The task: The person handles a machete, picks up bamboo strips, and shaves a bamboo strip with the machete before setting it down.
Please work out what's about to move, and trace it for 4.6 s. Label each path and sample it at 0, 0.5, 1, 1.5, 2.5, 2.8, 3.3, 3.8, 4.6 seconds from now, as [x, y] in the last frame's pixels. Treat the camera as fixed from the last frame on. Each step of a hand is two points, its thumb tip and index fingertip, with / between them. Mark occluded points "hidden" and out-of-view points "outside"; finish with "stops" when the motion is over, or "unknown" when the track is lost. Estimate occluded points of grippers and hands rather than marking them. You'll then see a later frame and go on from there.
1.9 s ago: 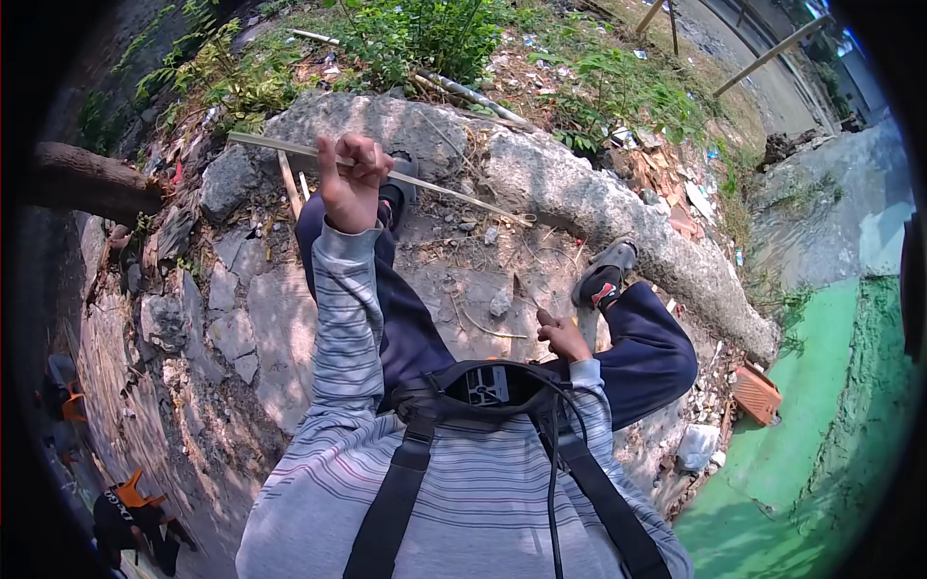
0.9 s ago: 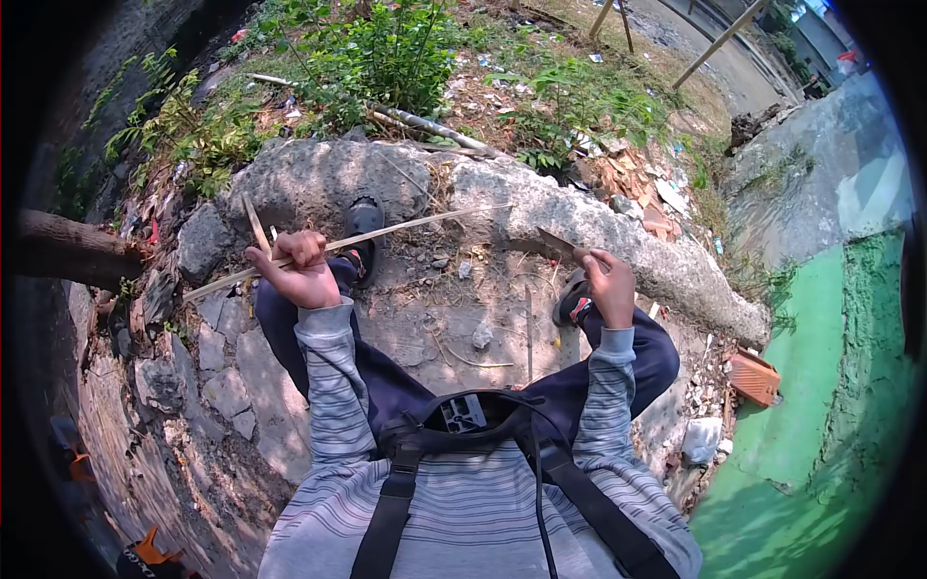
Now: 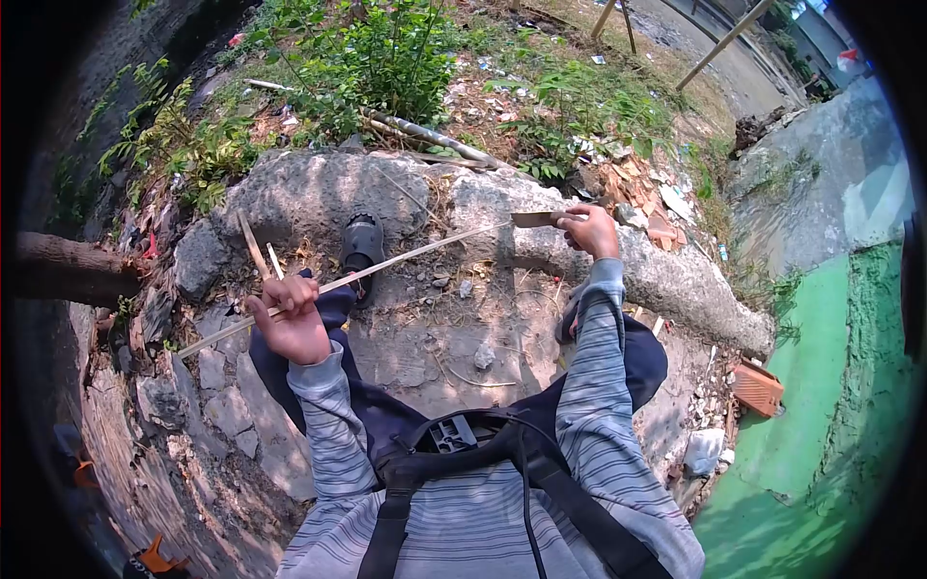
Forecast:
machete: [546, 219] [554, 225] [581, 216] [607, 217] [564, 215] [566, 218] [579, 238] [581, 242] [583, 246]
thin pale bamboo strip: [348, 278] [353, 310] [348, 271] [398, 256] [403, 249] [403, 242] [470, 256] [454, 257] [441, 265]
left hand: [239, 301]/[284, 310] [286, 341]/[310, 350] [248, 317]/[275, 330] [296, 268]/[318, 280] [315, 241]/[318, 253] [399, 234]/[394, 232] [465, 367]/[460, 343] [437, 416]/[439, 392] [441, 474]/[441, 452]
right hand: [562, 220]/[566, 214] [571, 227]/[574, 223] [602, 220]/[607, 213] [630, 219]/[633, 213] [583, 214]/[583, 209] [583, 216]/[582, 209] [592, 226]/[595, 222] [593, 231]/[597, 228] [593, 233]/[602, 230]

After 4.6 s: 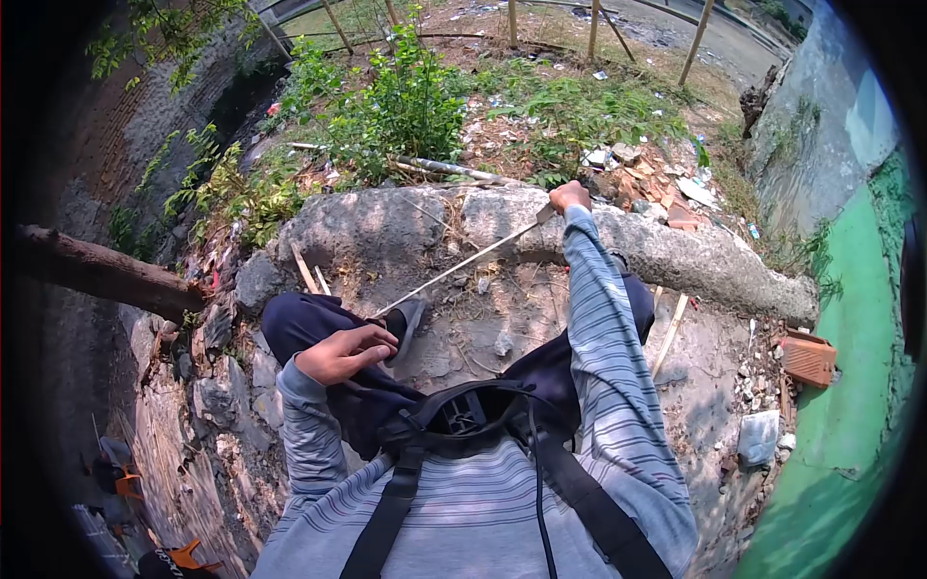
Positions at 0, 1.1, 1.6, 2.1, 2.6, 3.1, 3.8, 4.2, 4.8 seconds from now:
machete: [549, 210] [540, 209] [545, 201] [533, 178] [527, 177] [530, 162] [526, 164] [544, 142] [520, 168]
thin pale bamboo strip: [458, 266] [430, 215] stops
left hand: [385, 351]/[394, 343] [362, 381]/[379, 371] [392, 320]/[408, 309] [512, 333]/[501, 333] [516, 347]/[501, 362] [517, 352]/[502, 364] [512, 343]/[497, 357] stops
right hand: [552, 195]/[565, 194] [547, 197]/[548, 194] [553, 197]/[555, 193] [545, 169]/[548, 168] [538, 166]/[540, 166] [544, 142]/[550, 143] [544, 138]/[546, 140] [569, 107]/[572, 112] [532, 147]/[539, 144]

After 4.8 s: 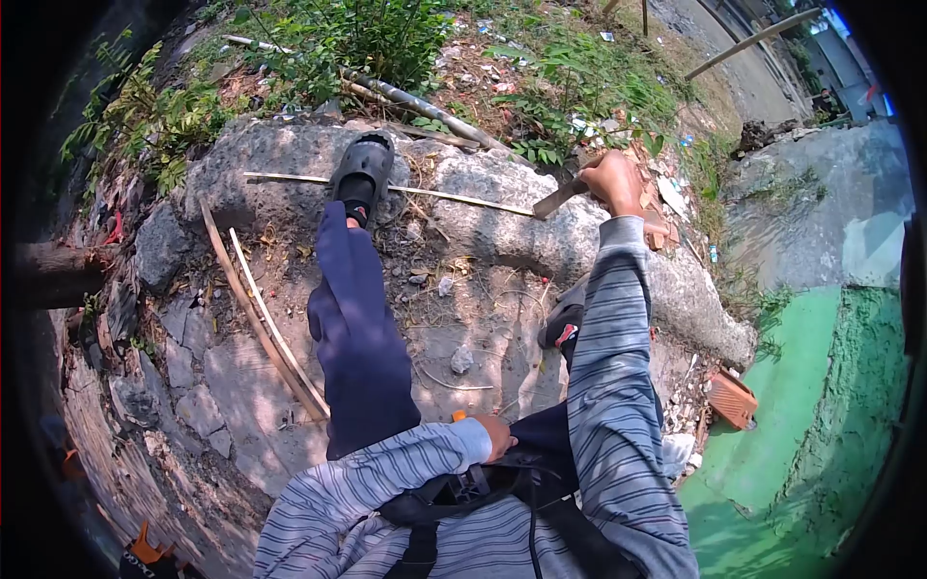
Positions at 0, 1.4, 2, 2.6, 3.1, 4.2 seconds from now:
machete: [562, 194] [574, 196] [623, 196] [565, 196] [619, 180] [567, 198]
right hand: [592, 174]/[599, 170] [607, 180]/[608, 175] [692, 184]/[684, 184] [623, 178]/[622, 175] [672, 169]/[670, 164] [603, 192]/[602, 187]

